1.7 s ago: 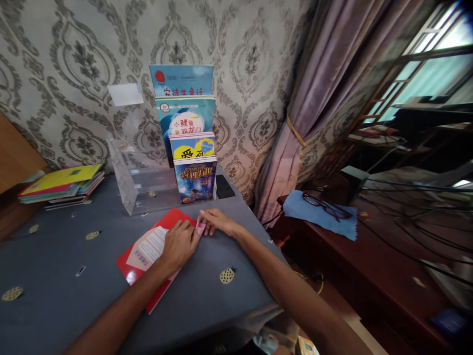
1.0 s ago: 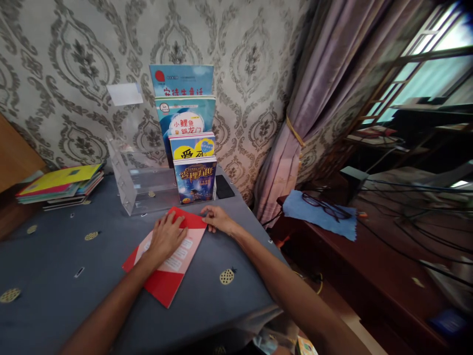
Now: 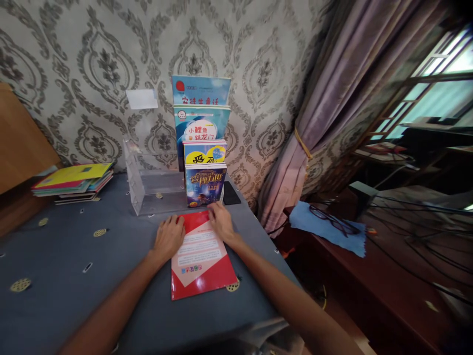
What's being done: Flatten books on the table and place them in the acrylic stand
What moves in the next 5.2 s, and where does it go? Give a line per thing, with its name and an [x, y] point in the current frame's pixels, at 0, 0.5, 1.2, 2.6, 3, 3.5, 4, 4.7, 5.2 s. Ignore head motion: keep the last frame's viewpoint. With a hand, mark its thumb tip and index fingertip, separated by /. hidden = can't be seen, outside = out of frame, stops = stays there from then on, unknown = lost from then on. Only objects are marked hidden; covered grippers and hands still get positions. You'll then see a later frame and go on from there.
left hand: [182, 226]/[183, 225] [182, 226]/[183, 224] [182, 226]/[184, 223] [188, 228]/[197, 222] [204, 234]/[210, 226] [217, 247]/[223, 242] [216, 254]/[226, 249] [217, 276]/[236, 277] [210, 252]/[219, 240]
right hand: [210, 212]/[204, 208] [186, 229]/[181, 221] [199, 224]/[198, 215] [207, 217]/[200, 213] stops

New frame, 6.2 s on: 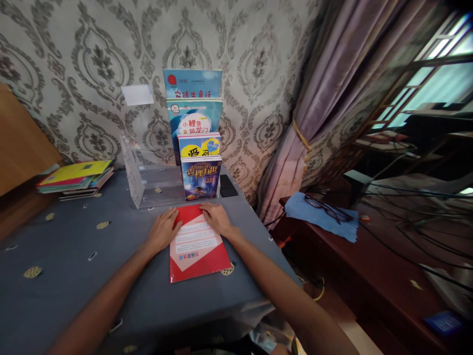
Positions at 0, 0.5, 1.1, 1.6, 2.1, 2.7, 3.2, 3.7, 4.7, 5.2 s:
red children's picture book: [197, 242] [197, 241] [196, 240] [196, 239] [195, 242] [195, 264] [193, 286] [199, 276] [190, 247] [190, 248]
left hand: [180, 221]/[180, 211] [175, 235]/[178, 225] [175, 278]/[182, 257] [177, 279]/[181, 261] [176, 283]/[181, 264] [170, 323]/[179, 291] [157, 348]/[172, 319] [144, 256]/[159, 253] [165, 239]/[167, 239] [195, 225]/[201, 222]
right hand: [204, 212]/[197, 208] [204, 212]/[197, 208] [204, 211]/[196, 208] [203, 222]/[198, 215] [209, 269]/[203, 247] [220, 309]/[206, 274] [226, 330]/[206, 306] [222, 293]/[210, 297] [199, 210]/[204, 214] [205, 221]/[204, 223]

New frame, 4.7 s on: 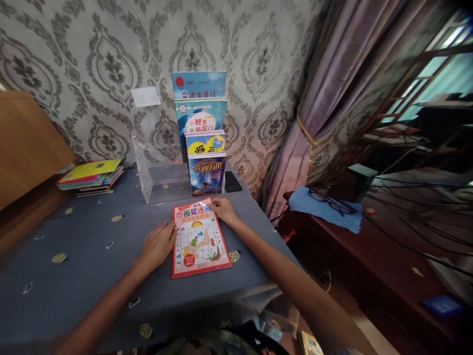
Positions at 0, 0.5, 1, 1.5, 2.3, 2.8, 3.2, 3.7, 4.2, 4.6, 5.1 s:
left hand: [175, 230]/[176, 231] [203, 217]/[208, 215] [204, 214]/[211, 207] [204, 213]/[211, 207] [205, 213]/[214, 205] [205, 212]/[214, 205] [203, 211]/[212, 203] [189, 214]/[197, 207] [176, 212]/[182, 207] [182, 214]/[186, 212] [204, 208]/[211, 205]
right hand: [206, 204]/[210, 208] [212, 214]/[211, 216] [212, 214]/[209, 208] [212, 212]/[207, 203] [215, 212]/[210, 210] [213, 213]/[209, 208] stops

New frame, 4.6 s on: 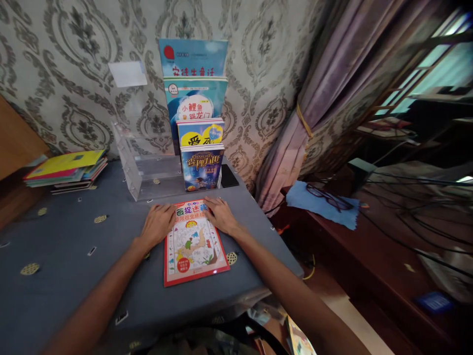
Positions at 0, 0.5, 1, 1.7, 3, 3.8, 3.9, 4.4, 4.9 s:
red children's picture book: [193, 242] [192, 242] [193, 241] [190, 230] [189, 228] [188, 228] [189, 229] [189, 228] [188, 224]
left hand: [175, 214]/[178, 211] [198, 206]/[206, 202] [200, 208]/[208, 203] [197, 200]/[206, 197] [201, 210]/[211, 206] [200, 212]/[210, 209] [201, 215]/[211, 213] [207, 240]/[217, 236] [206, 233]/[216, 231]
right hand: [204, 211]/[201, 203] [206, 211]/[201, 201] [206, 255]/[205, 225] [206, 262]/[203, 227] [212, 235]/[204, 224] [221, 257]/[211, 252] [220, 257]/[210, 252] [220, 256]/[209, 251] [220, 250]/[209, 245]

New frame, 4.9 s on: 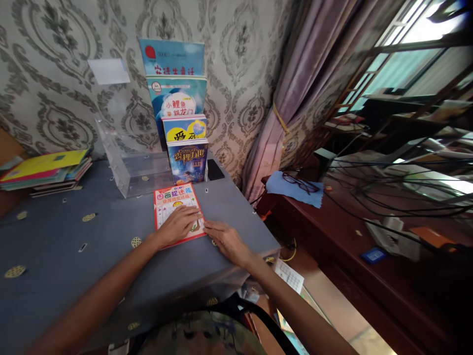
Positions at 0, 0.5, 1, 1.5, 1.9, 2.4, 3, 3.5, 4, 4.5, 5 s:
left hand: [195, 220]/[204, 218] [195, 226]/[206, 223] [194, 240]/[205, 233] [189, 252]/[204, 234] [169, 261]/[181, 246] [161, 264]/[172, 248] stops
right hand: [209, 234]/[199, 231] [209, 235]/[199, 232] [208, 237]/[197, 231] [204, 247]/[197, 234] [204, 246]/[198, 234] [188, 256]/[184, 238] [202, 252]/[195, 237] [176, 254]/[162, 243] [166, 259]/[149, 246] [162, 243]/[149, 239] [159, 230]/[151, 222]

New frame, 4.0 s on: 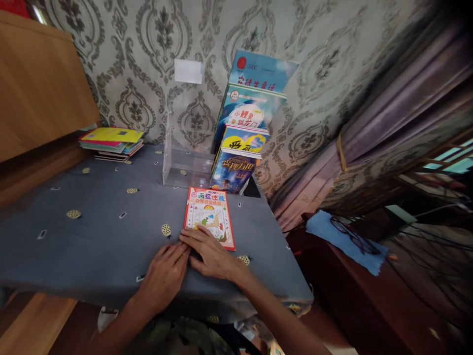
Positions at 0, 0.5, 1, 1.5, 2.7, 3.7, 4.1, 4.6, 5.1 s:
left hand: [184, 259]/[193, 249] [184, 259]/[196, 247] [183, 259]/[193, 248] [183, 259]/[195, 247] [188, 235]/[196, 230] [191, 197]/[195, 191] [191, 197]/[195, 191] [191, 197]/[195, 192] [202, 211]/[207, 203]
right hand: [189, 257]/[177, 238] [189, 240]/[178, 231] [187, 226]/[181, 215] [185, 213]/[183, 203] [190, 198]/[186, 190] [200, 199]/[196, 193] [215, 200]/[211, 194] [224, 202]/[220, 195] [223, 201]/[219, 195]

